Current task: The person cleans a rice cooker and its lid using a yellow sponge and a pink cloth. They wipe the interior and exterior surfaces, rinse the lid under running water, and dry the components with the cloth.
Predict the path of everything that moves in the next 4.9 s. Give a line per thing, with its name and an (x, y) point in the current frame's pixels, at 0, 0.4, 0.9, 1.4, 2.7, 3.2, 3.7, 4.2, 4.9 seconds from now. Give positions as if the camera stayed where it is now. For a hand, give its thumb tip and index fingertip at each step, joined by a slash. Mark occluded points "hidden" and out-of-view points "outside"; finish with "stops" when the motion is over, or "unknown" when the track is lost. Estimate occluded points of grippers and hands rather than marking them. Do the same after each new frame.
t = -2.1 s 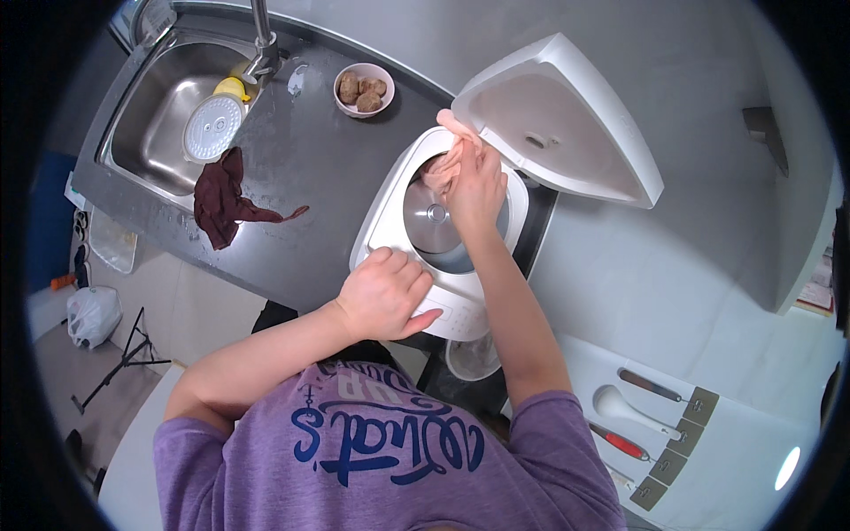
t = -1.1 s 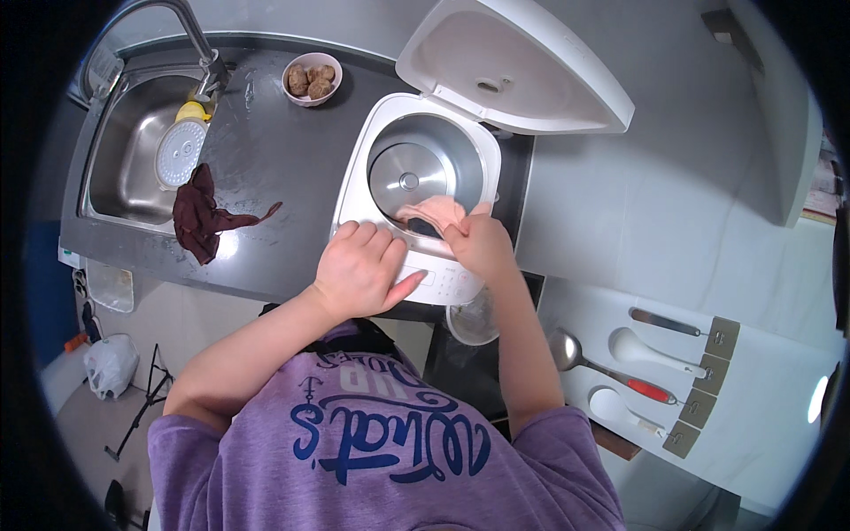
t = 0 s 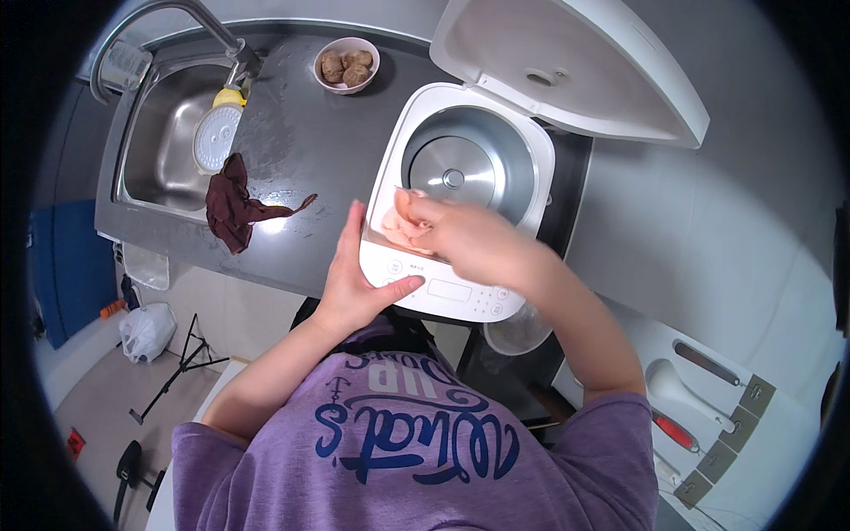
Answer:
pink cloth: (405, 226) (320, 212) (263, 210) (179, 220) (162, 97) hidden hidden hidden (157, 110)
left hand: (417, 280)/(355, 201) (294, 201)/(282, 169) (228, 198)/(220, 179) (147, 211)/(156, 196) (159, 88)/(168, 78) (165, 97)/(178, 85) (158, 101)/(167, 86) (140, 76)/(157, 87) (138, 115)/(150, 116)
right hand: (421, 239)/(397, 223) (473, 229)/(472, 199) (459, 254)/(479, 233) (467, 219)/(469, 211) (154, 91)/(162, 89) (169, 90)/(170, 94) (174, 73)/(162, 92) (150, 75)/(152, 104) (157, 95)/(168, 96)

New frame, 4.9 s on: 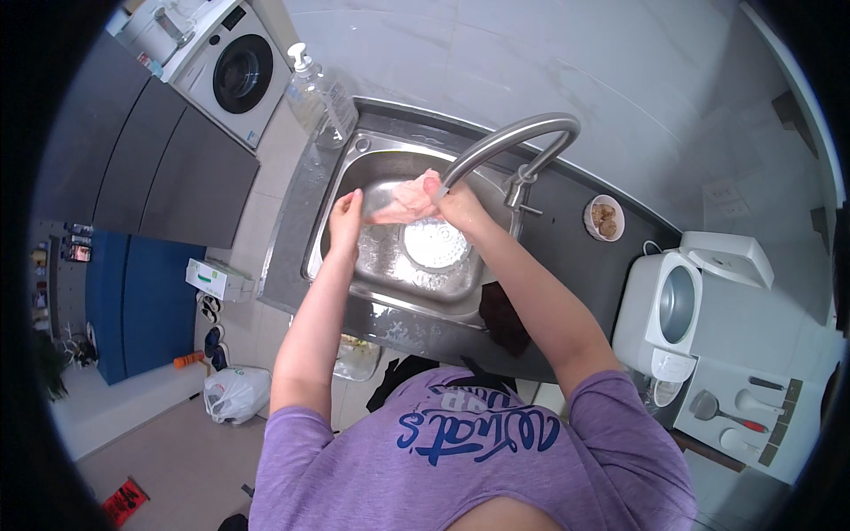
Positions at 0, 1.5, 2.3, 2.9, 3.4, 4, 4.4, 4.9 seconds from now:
pink cloth: (412, 198) (423, 222) (425, 206) (416, 200) (417, 195) (422, 208) (425, 217) (430, 229)
left hand: (357, 187)/(362, 192) (407, 155)/(419, 173) (397, 185)/(395, 176) (428, 197)/(414, 193) (435, 184)/(419, 185) (425, 173)/(430, 186) (400, 157)/(428, 183) (421, 185)/(442, 194)
right hand: (422, 183)/(422, 186) (418, 161)/(393, 188) (416, 182)/(420, 196) (424, 192)/(417, 195) (424, 176)/(408, 186) (436, 163)/(399, 195) (422, 175)/(410, 183) (424, 205)/(429, 200)

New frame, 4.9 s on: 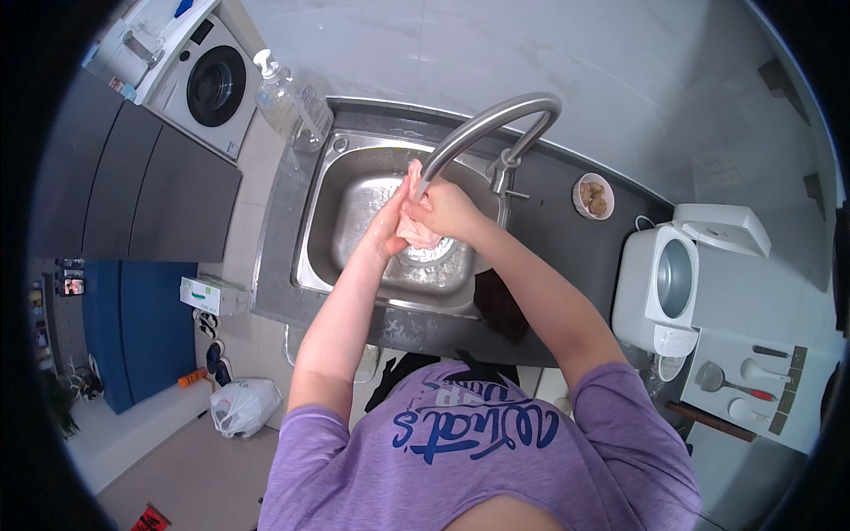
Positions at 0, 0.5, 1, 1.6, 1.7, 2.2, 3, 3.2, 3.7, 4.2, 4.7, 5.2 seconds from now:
pink cloth: (416, 223) (435, 199) (429, 222) (421, 190) (421, 191) (417, 202) (412, 219) (412, 219) (413, 249) (450, 258) (565, 300) (699, 305)
left hand: (403, 179)/(425, 187) (430, 187)/(432, 179) (426, 197)/(426, 195) (430, 200)/(427, 191) (426, 188)/(424, 193) (389, 158)/(412, 183) (405, 182)/(400, 212) (411, 182)/(401, 211) (394, 227)/(390, 224) (417, 247)/(417, 235) (511, 249)/(519, 236) (699, 273)/(696, 240)
right hand: (407, 200)/(412, 194) (513, 193)/(515, 197) (450, 192)/(431, 195) (432, 172)/(401, 192) (427, 171)/(397, 195) (408, 170)/(392, 191) (405, 231)/(420, 242) (403, 231)/(418, 242) (423, 259)/(434, 248) (485, 234)/(465, 238) (622, 300)/(626, 275) (708, 306)/(702, 291)

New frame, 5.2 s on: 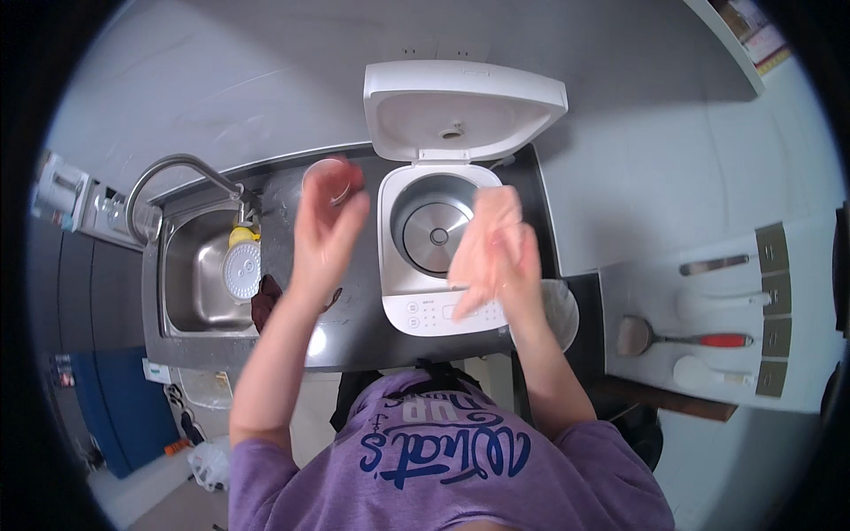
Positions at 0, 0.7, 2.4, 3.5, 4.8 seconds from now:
pink cloth: (483, 244) (473, 114) (491, 119) (463, 172) (414, 186)
left hand: (369, 204)/(350, 165) (387, 97)/(385, 94) (392, 125)/(404, 98) (396, 132)/(410, 100) (413, 110)/(419, 96)
right hand: (495, 239)/(490, 223) (451, 106)/(496, 90) (462, 127)/(452, 104) (440, 167)/(443, 160) (422, 199)/(425, 191)

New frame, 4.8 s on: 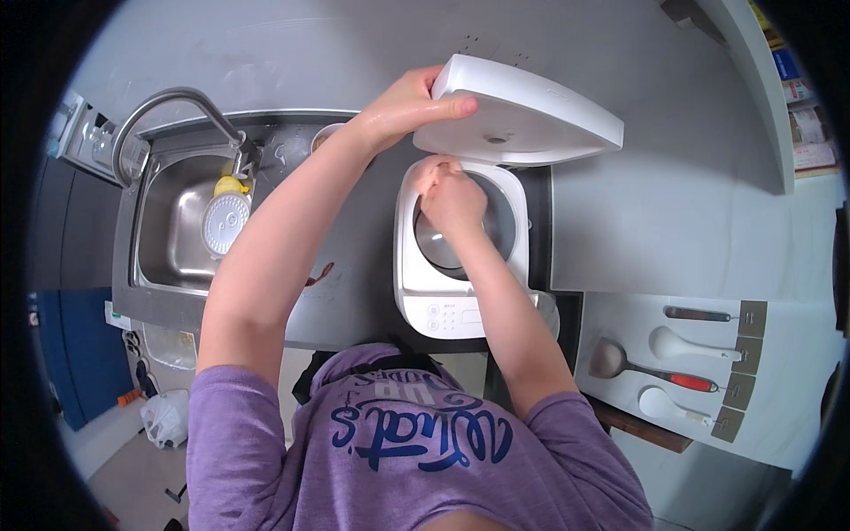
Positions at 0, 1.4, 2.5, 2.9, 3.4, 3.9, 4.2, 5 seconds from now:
pink cloth: (432, 173) (493, 177) (481, 270) (434, 253) (422, 268) (424, 257) (442, 276) (420, 267)
left hand: (479, 106)/(472, 88) (418, 219)/(386, 178) (405, 211)/(387, 194) (401, 213)/(398, 191) (431, 285)/(434, 267) (417, 285)/(417, 271) (465, 316)/(457, 298) (402, 292)/(405, 279)
right hand: (437, 189)/(441, 181) (474, 188)/(470, 171) (502, 272)/(510, 265) (451, 239)/(447, 229) (486, 294)/(489, 283) (481, 294)/(487, 298) (486, 290)/(490, 294) (489, 287)/(494, 295)

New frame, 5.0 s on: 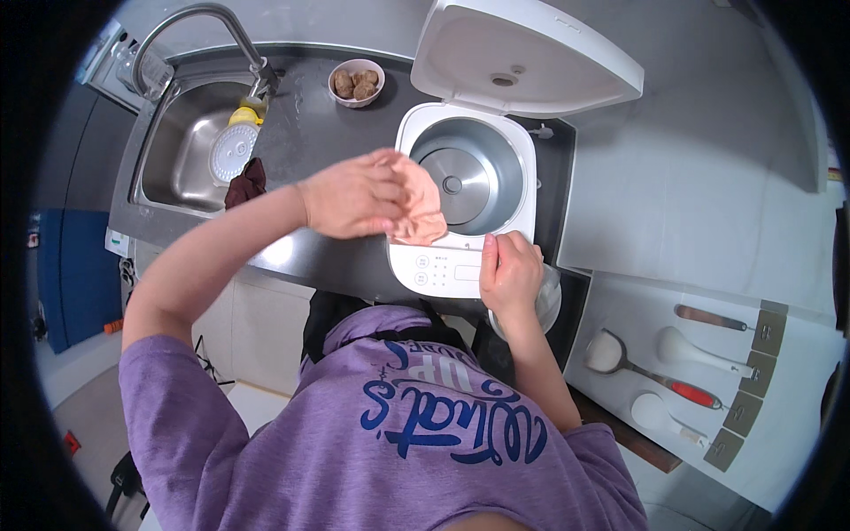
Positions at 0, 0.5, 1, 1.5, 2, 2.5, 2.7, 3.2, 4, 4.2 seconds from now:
pink cloth: (416, 202) (410, 154) (401, 211) (414, 210) (401, 198) (506, 180) (603, 270) (536, 192) (496, 227) (486, 226)
left hand: (391, 225)/(398, 214) (392, 185)/(401, 161) (446, 252)/(446, 249) (435, 256)/(430, 235) (392, 208)/(392, 197) (551, 250)/(560, 228) (497, 311)/(511, 264) (468, 303)/(470, 269) (466, 303)/(454, 289) (463, 299)/(458, 286)
right hand: (488, 238)/(493, 250) (489, 238)/(494, 251) (488, 237)/(492, 249) (490, 238)/(492, 249) (487, 238)/(490, 247) (579, 251)/(579, 216) (652, 256)/(644, 243) (539, 215)/(541, 208) (492, 250)/(480, 244) (475, 249)/(466, 240)

